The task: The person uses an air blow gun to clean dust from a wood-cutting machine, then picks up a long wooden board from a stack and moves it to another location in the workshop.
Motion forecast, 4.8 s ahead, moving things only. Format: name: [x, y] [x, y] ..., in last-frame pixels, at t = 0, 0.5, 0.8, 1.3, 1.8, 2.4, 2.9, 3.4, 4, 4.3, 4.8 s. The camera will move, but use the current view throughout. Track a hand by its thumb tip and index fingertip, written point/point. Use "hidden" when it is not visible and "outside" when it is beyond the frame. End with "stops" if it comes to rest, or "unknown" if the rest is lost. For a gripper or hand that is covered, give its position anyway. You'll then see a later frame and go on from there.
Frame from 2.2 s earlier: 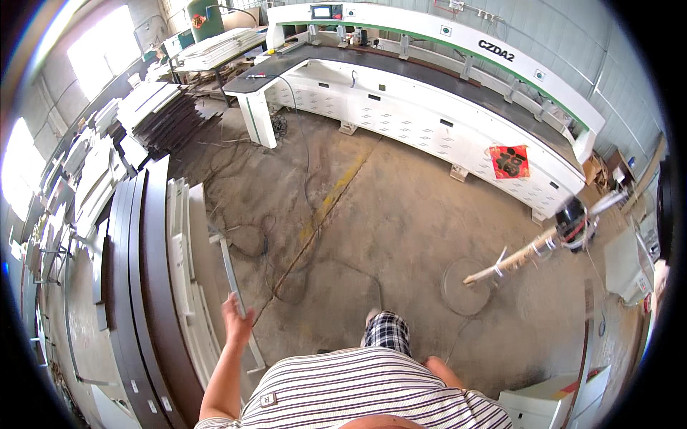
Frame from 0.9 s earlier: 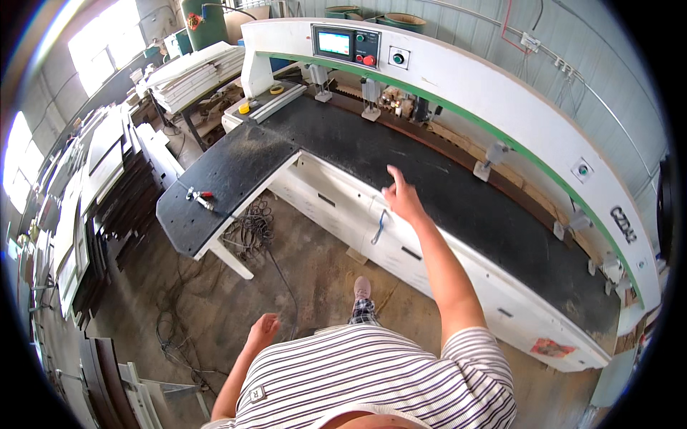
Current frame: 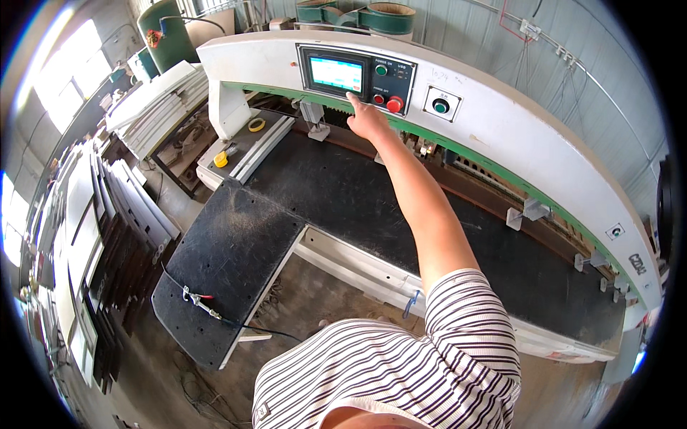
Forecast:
metal air blow gun with red trigger: [196, 299] [196, 299] [196, 299] [196, 299] [196, 299] [196, 299] [197, 297] [192, 293] [201, 303] [207, 317] [263, 320]
left hand: [271, 357]/[272, 352] [242, 318]/[231, 308] [241, 310]/[215, 305] unknown
right hand: [353, 119]/[352, 93] [368, 153]/[365, 126] [370, 144]/[368, 118] [364, 110]/[365, 84] [353, 141]/[353, 115] [404, 266]/[409, 245] [404, 272]/[406, 246] [405, 272]/[407, 245] [403, 273]/[406, 247] [402, 269]/[406, 247] [411, 259]/[414, 245]

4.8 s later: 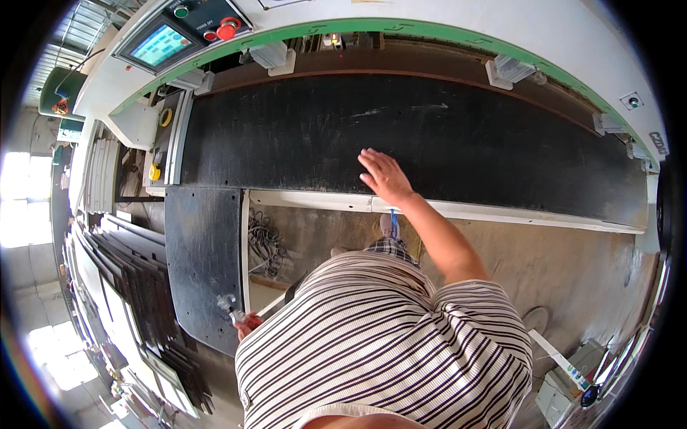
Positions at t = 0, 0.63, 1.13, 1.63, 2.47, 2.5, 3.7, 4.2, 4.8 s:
metal air blow gun with red trigger: [239, 319] [279, 324] [288, 322] [279, 321] [250, 322] [250, 324] [288, 281] [242, 335] [234, 325]
left hand: [237, 321]/[241, 310] [295, 333]/[289, 334] [293, 330]/[288, 334] [291, 326]/[289, 331] [256, 326]/[271, 335] [254, 329]/[271, 338] [283, 281]/[275, 289] [249, 336]/[268, 345] [251, 319]/[255, 322]
right hand: [364, 175]/[363, 156] [413, 151]/[415, 139] [412, 166]/[412, 148] [401, 174]/[411, 151] [394, 174]/[401, 149] [394, 174]/[401, 149] [486, 156]/[485, 155] [386, 164]/[394, 142] [375, 165]/[380, 138]

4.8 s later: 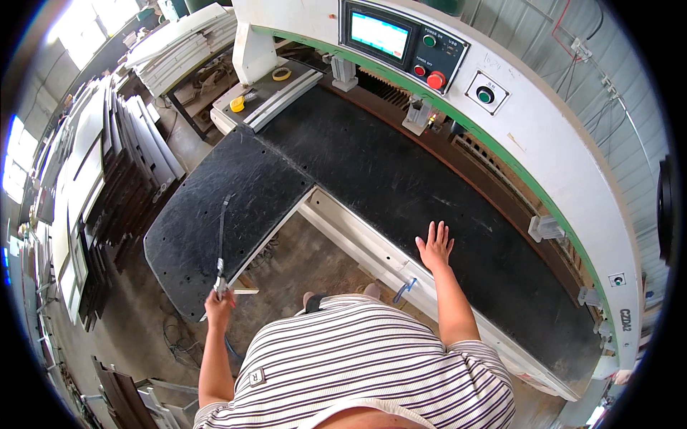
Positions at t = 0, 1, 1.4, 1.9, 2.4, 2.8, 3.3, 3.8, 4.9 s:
metal air blow gun with red trigger: [220, 284] [200, 259] stops
left hand: [228, 290]/[228, 296] [211, 261]/[210, 266] stops
right hand: [419, 239]/[434, 223] [413, 261]/[428, 227] [414, 260]/[429, 226] unknown

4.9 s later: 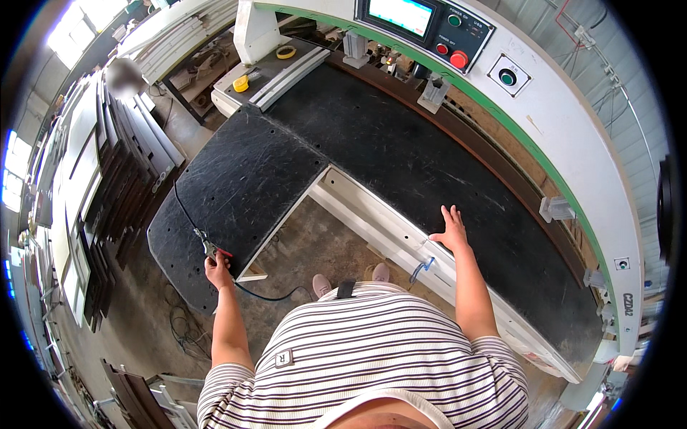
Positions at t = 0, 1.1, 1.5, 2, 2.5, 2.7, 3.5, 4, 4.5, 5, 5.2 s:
metal air blow gun with red trigger: [209, 248] [209, 248] [209, 249] [209, 249] [209, 248] [209, 249] [199, 264] [231, 317] [261, 330] [269, 319] [260, 317]
left hand: [217, 252]/[218, 255] [216, 251]/[218, 253] [216, 252]/[217, 254] [216, 251]/[217, 254] [216, 251]/[217, 254] [216, 252]/[217, 254] [209, 261]/[208, 260] [246, 305]/[242, 306] [274, 329]/[272, 330] [281, 319]/[282, 322] [270, 318]/[271, 320]

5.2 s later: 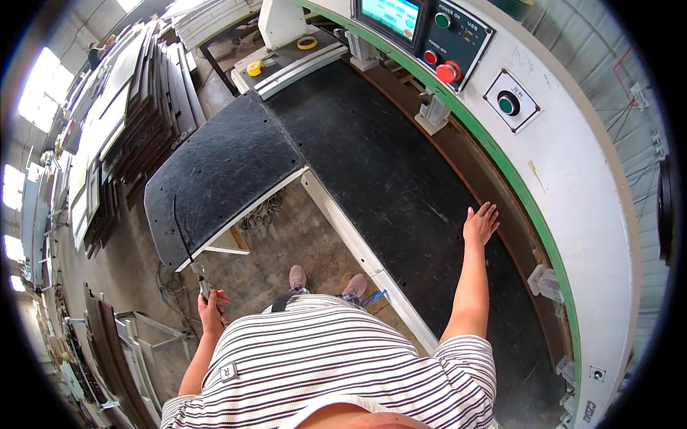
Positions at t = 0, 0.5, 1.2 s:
metal air blow gun with red trigger: [205, 286] [207, 279] [192, 219]
left hand: [213, 291]/[215, 292] [215, 283]/[219, 287] [197, 218]/[198, 222]
right hand: [472, 209]/[490, 202] [471, 210]/[488, 203] [408, 252]/[422, 239]

